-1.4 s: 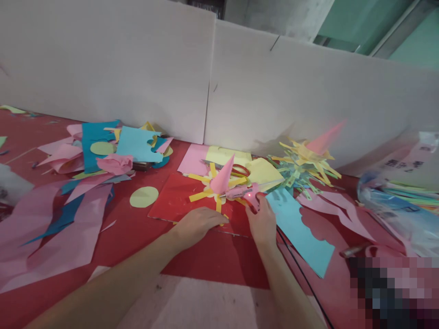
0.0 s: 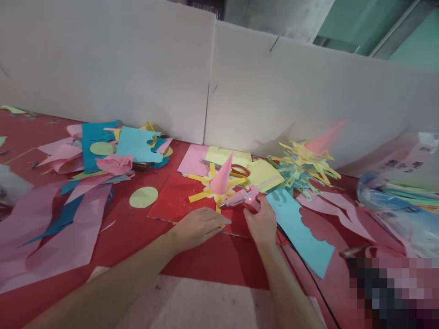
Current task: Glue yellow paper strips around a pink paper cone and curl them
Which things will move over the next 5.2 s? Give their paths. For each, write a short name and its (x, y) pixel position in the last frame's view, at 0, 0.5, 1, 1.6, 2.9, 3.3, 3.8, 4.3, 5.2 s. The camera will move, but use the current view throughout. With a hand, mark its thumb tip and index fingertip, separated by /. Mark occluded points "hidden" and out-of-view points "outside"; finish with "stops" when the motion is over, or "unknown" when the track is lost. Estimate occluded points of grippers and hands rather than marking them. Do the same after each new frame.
pink hot glue gun: (247, 196) (274, 194) (271, 198) stops
left hand: (221, 229)/(229, 224) (222, 228)/(228, 223) (221, 228)/(228, 223) (219, 219)/(225, 202) (215, 217)/(221, 209) (215, 217)/(221, 207) (214, 217)/(219, 210) (213, 215)/(220, 209) (219, 220)/(224, 205)
right hand: (248, 208)/(254, 198) (269, 200)/(278, 198) (268, 197)/(274, 197) (233, 206)/(230, 210) (227, 213)/(225, 212) stops

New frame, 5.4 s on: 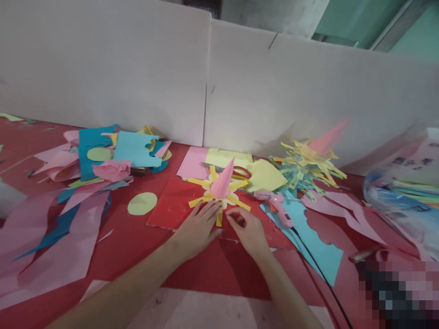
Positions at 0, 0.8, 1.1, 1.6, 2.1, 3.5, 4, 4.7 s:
pink paper cone with yellow strips: (221, 186) (221, 186) (221, 186) (221, 186) (221, 186) (226, 182) (225, 179) (226, 185)
left hand: (222, 229)/(224, 209) (221, 227)/(225, 208) (221, 229)/(225, 209) (220, 228)/(225, 210) (218, 220)/(227, 207) (229, 158)/(230, 158) (223, 154)/(228, 152) (228, 164)/(232, 158)
right hand: (230, 217)/(227, 216) (239, 211)/(238, 210) (239, 211)/(238, 209) (235, 212)/(235, 209) (234, 214)/(234, 211) (235, 214)/(234, 212) (241, 208)/(237, 215) (236, 210)/(237, 219)

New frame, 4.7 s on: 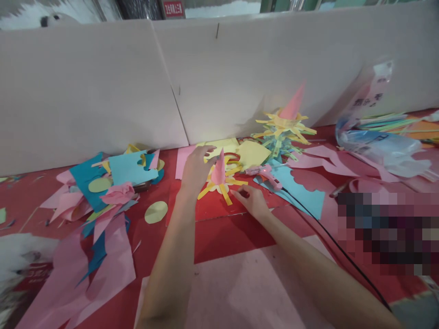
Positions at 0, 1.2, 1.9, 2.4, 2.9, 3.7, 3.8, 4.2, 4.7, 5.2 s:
pink hot glue gun: (265, 174) (266, 172) (253, 173) (255, 172) (257, 171) (256, 171) (256, 171) (255, 171) (257, 170) (249, 180)
left hand: (215, 157)/(216, 150) (225, 189)/(215, 193) (221, 190)/(216, 193) (225, 193)/(221, 187) (225, 192)/(224, 187) (226, 193)/(219, 192) (225, 192)/(219, 192) (223, 193)/(218, 190) (217, 189)/(215, 184) (216, 186)/(215, 184)
right hand: (233, 191)/(237, 197) (265, 176)/(273, 174) (251, 180)/(259, 178) (254, 178)/(260, 179) (255, 177)/(260, 178) (255, 178)/(260, 178) (255, 178)/(260, 178) (255, 178)/(260, 179) (255, 177)/(261, 175) (251, 191)/(256, 183)

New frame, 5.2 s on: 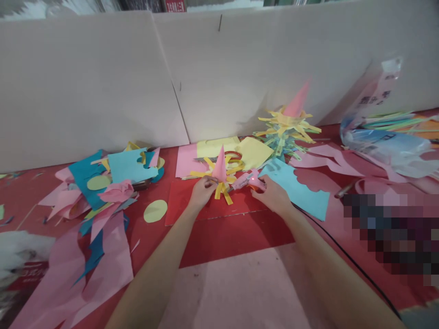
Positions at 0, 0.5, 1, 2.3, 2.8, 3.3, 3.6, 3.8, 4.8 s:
pink hot glue gun: (251, 179) (248, 182) (248, 183) (250, 182) (254, 175) (254, 177) (253, 177) (252, 177) (267, 168)
left hand: (216, 185)/(216, 183) (217, 186)/(217, 184) (219, 186)/(219, 185) (219, 188)/(220, 186) (219, 186)/(220, 185) (218, 187)/(221, 185) (221, 188)/(222, 186) (222, 189)/(222, 187) (227, 197)/(223, 187)
right hand: (253, 191)/(258, 183) (255, 194)/(257, 185) (256, 193)/(256, 183) (257, 191)/(257, 182) (257, 187)/(261, 178) (256, 188)/(260, 179) (256, 188)/(260, 180) (255, 188)/(259, 179) (263, 179)/(271, 173)

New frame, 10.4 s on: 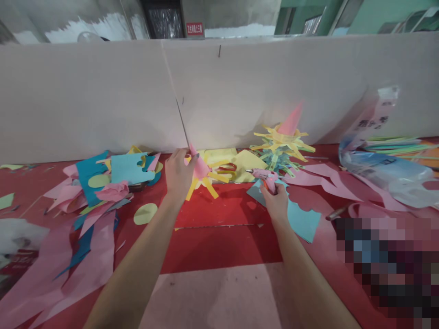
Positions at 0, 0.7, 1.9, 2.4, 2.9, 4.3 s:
pink paper cone with yellow strips: (200, 169) (210, 180) stops
pink hot glue gun: (267, 178) (264, 179) (239, 186) (238, 186) (236, 187) (234, 188)
left hand: (196, 157)/(195, 155) (210, 169)/(210, 166) (210, 205)/(204, 196) (207, 204)/(205, 196) (207, 205)/(205, 195) (206, 204)/(208, 204)
right hand: (262, 185)/(269, 188) (260, 186)/(267, 188) (236, 195)/(244, 189) stops

